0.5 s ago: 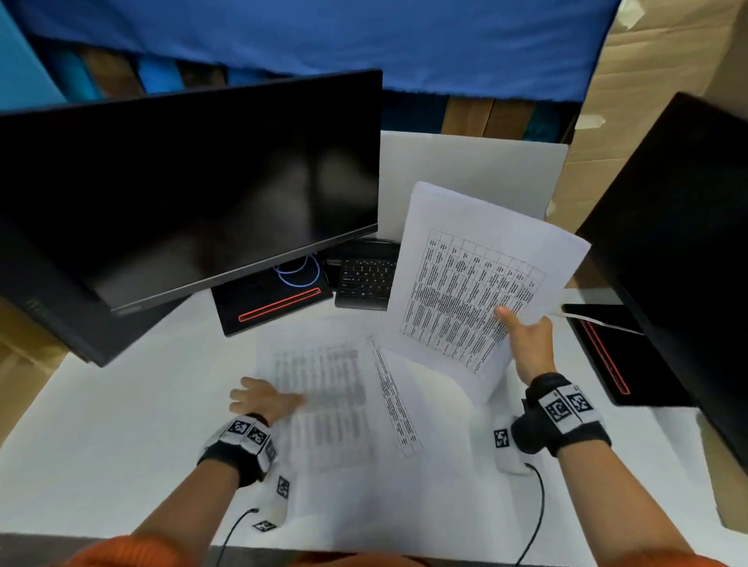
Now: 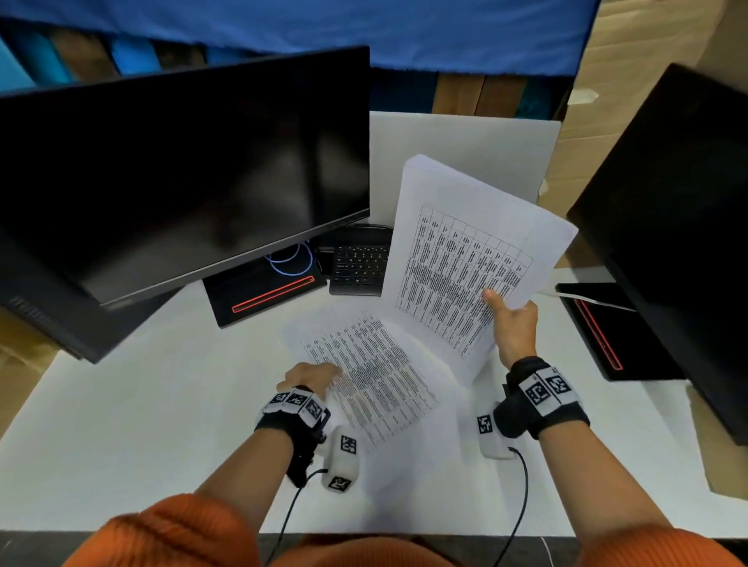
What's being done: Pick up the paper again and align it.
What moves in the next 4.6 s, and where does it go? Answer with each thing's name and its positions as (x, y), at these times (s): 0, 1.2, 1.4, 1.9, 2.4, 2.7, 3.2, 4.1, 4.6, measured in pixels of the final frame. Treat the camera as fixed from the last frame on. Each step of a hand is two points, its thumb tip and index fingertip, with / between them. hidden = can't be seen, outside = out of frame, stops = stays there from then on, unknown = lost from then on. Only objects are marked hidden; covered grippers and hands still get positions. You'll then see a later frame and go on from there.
thick stack of printed paper: (467, 269) (504, 256) (485, 246) (402, 286) (387, 282) (385, 283) (388, 272) (380, 296) (384, 286)
few loose printed paper sheets: (372, 383) (302, 345) (332, 305) (387, 274) hidden hidden hidden hidden hidden
left hand: (346, 367)/(327, 377) (273, 320)/(268, 309) (295, 279)/(289, 258) (343, 231)/(341, 215) (360, 257)/(350, 228) (351, 250)/(350, 224) (349, 230)/(351, 199) (351, 290)/(343, 258) (348, 296)/(341, 268)
right hand: (482, 288)/(500, 281) (524, 272)/(533, 266) (492, 262)/(500, 248) (484, 226)/(445, 233) (421, 279)/(432, 257) (426, 270)/(432, 243) (443, 228)/(444, 218) (416, 281)/(424, 257) (407, 303)/(419, 281)

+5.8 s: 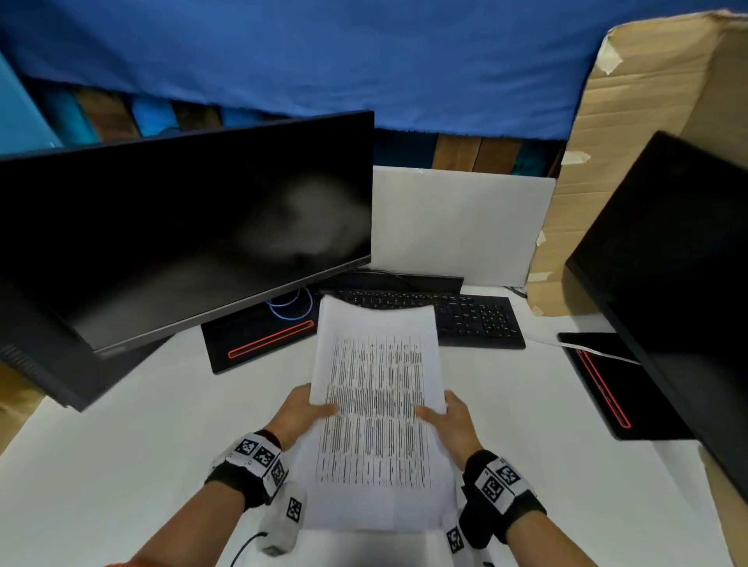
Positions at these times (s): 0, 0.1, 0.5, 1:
thick stack of printed paper: (378, 412) (376, 436) (395, 437) (423, 437)
left hand: (342, 410)/(339, 390) (330, 437)/(326, 413) (344, 441)/(338, 412) (377, 437)/(364, 408)
right hand: (410, 410)/(424, 396) (413, 434)/(435, 419) (437, 436)/(460, 423) (467, 433)/(486, 422)

